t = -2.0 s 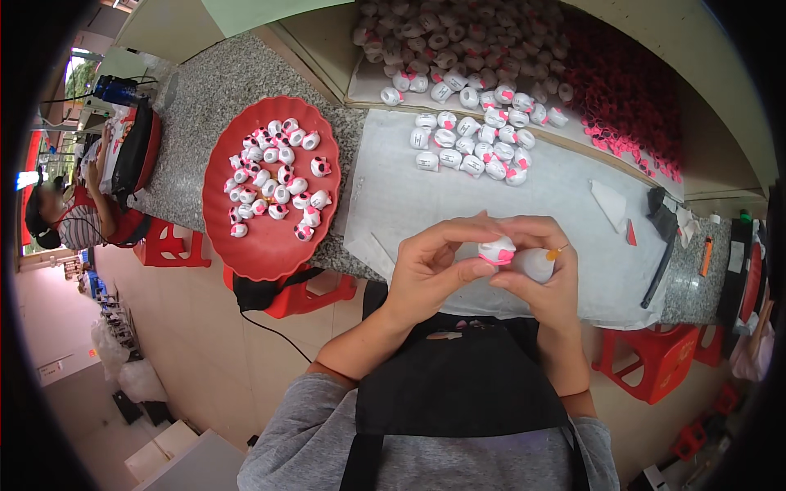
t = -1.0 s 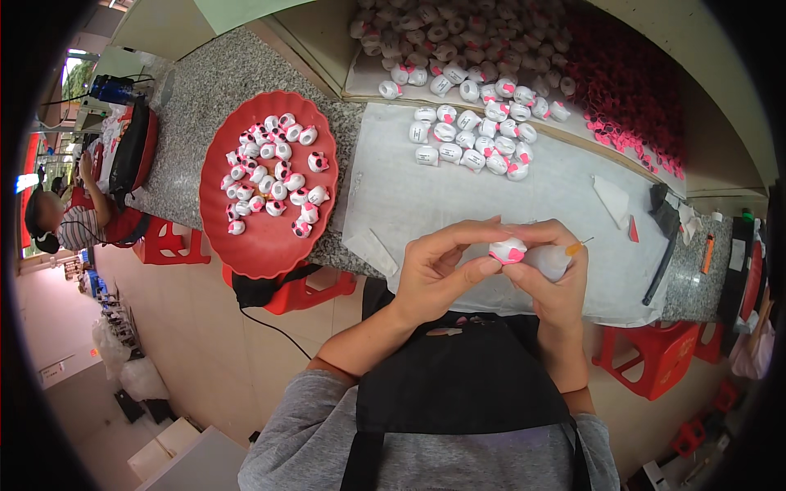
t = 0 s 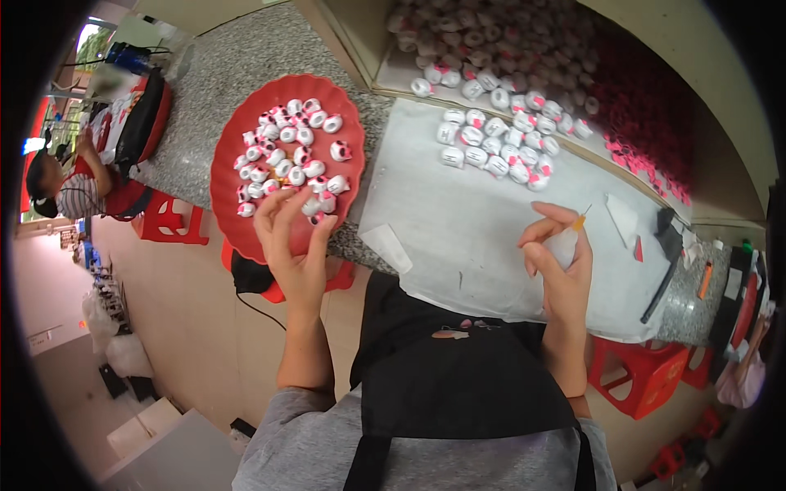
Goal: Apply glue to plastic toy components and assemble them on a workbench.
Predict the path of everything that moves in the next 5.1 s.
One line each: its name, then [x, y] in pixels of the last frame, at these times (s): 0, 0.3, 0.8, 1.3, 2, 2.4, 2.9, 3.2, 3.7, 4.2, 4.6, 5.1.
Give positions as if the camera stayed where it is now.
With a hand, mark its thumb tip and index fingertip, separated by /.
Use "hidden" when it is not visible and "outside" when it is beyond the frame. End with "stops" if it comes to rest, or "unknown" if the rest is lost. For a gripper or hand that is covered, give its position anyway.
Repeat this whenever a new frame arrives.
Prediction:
white toy cat head with pink bow: [538, 180] [535, 189] [530, 205] [516, 244] [516, 255] [517, 255] [520, 254] [524, 255] [518, 255] [516, 251] stops
glue bottle with orange nozzle: [562, 245] [586, 263] [601, 267] [634, 299] [589, 347] [585, 345] [593, 342] [590, 344] [584, 338] [584, 337] [590, 336] [589, 331]
left hand: [337, 219]/[321, 198] [524, 212]/[540, 192] [530, 214]/[531, 195] [512, 264]/[503, 239] [515, 280]/[508, 231] [515, 280]/[511, 233] [518, 279]/[513, 232] [519, 280]/[518, 234] [519, 279]/[519, 238] [518, 276]/[518, 237] [516, 274]/[515, 232] [515, 271]/[513, 229]
right hand: [532, 250]/[542, 205] [587, 270]/[594, 237] [602, 275]/[601, 242] [630, 324]/[650, 285] [564, 376]/[617, 341] [555, 374]/[612, 343] [567, 358]/[618, 342] [562, 370]/[617, 341] [550, 361]/[608, 338] [547, 363]/[606, 332] [565, 344]/[616, 331] [565, 340]/[612, 328]

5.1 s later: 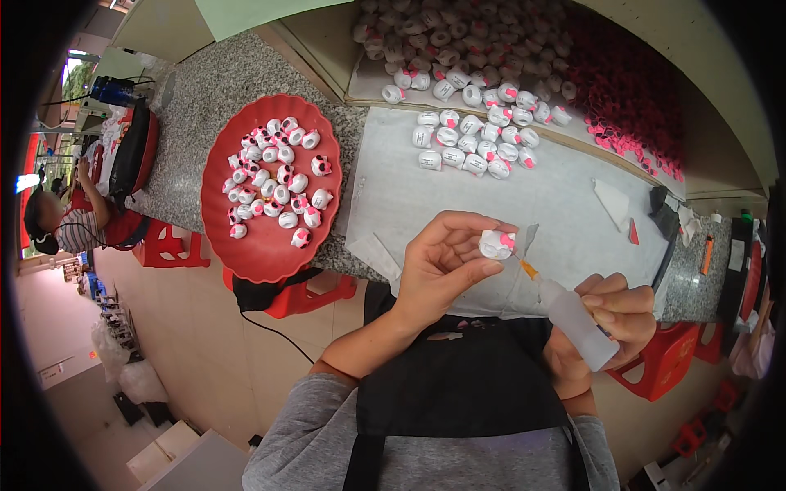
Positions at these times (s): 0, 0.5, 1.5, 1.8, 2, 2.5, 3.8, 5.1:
white toy cat head with pink bow: [496, 244] [436, 216] [469, 221] [474, 225] [473, 224] [489, 239] [510, 269] [509, 260]
glue bottle with orange nozzle: [576, 323] [641, 202] [539, 224] [541, 234] [565, 246] [568, 262] [555, 273] [552, 267]
tiny pink toy sunglasses: hidden hidden [493, 210] [501, 218] [521, 237] [509, 264] [513, 275] [513, 266]
left hand: [497, 268]/[490, 225] [449, 240]/[429, 201] [473, 241]/[455, 199] [479, 248]/[464, 204] [480, 247]/[464, 202] [485, 255]/[486, 228] [499, 280]/[505, 262] [497, 275]/[504, 249]
right hand: [551, 335]/[601, 317] [625, 199]/[640, 185] [502, 222]/[498, 189] [503, 228]/[503, 208] [524, 245]/[533, 232] [515, 270]/[531, 256] [508, 285]/[519, 253] [512, 274]/[515, 243]

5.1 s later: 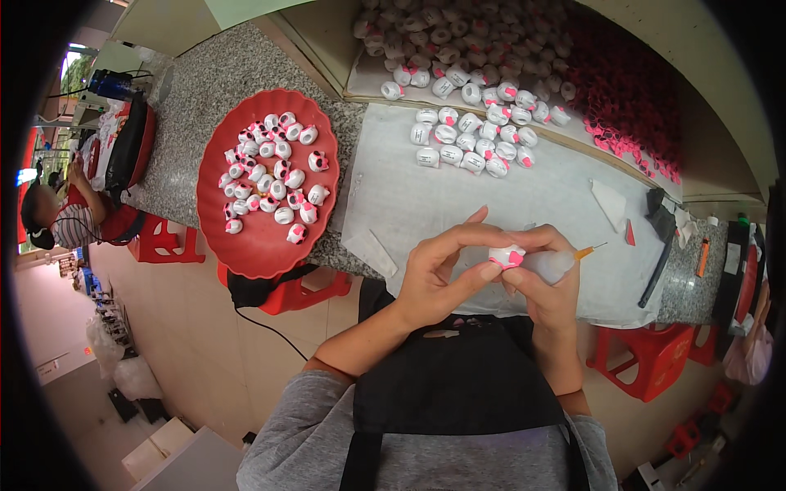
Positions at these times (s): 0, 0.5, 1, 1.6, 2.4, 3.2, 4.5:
white toy cat head with pink bow: [506, 257] [517, 254] [272, 239] stops
glue bottle with orange nozzle: [549, 264] [557, 263] [542, 242] [632, 281] [603, 270] [579, 271] [576, 283]
dark wiping cloth: [660, 214] [660, 214] [660, 214] [660, 214] [621, 209] [592, 216] [659, 213]
left hand: [494, 271]/[501, 245] [503, 270]/[506, 242] [300, 230]/[278, 208] [597, 205]/[610, 197] [614, 236]/[611, 232] [583, 235]/[590, 225] [584, 299]/[597, 259]
right hand: [509, 271]/[513, 240] [511, 271]/[516, 238] [516, 249]/[522, 195] [640, 276]/[640, 255] [602, 268]/[607, 244] [592, 256]/[575, 252] [662, 263]/[680, 252]

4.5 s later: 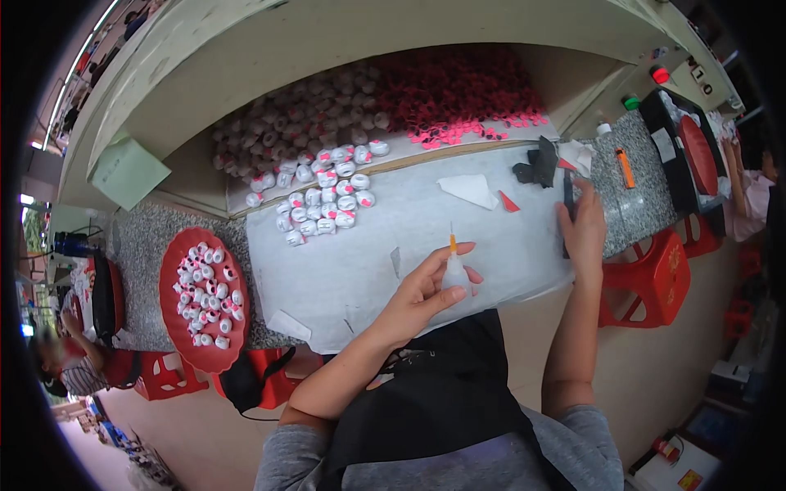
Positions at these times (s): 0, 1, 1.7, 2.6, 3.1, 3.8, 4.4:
glue bottle with orange nozzle: [454, 280] [397, 314] [455, 331] [493, 349] [468, 335] [403, 306] [394, 295]
dark wiping cloth: [538, 164] [538, 164] [538, 164] [538, 164] [538, 164] [497, 259] [553, 189]
long dark craft knife: [569, 209] [453, 227] [518, 261] [539, 307] [594, 187] [583, 204] [583, 204]
left hand: [467, 289]/[470, 247] [400, 276]/[419, 288] [476, 293]/[485, 312] [518, 316]/[517, 334] [487, 300]/[491, 324] [403, 267]/[420, 287] [392, 261]/[412, 280]
right hand: [569, 205]/[581, 183] [474, 263]/[439, 241] [528, 292]/[508, 273] [555, 325]/[547, 308] [601, 220]/[597, 190] [532, 251]/[519, 240] [568, 173]/[562, 162]

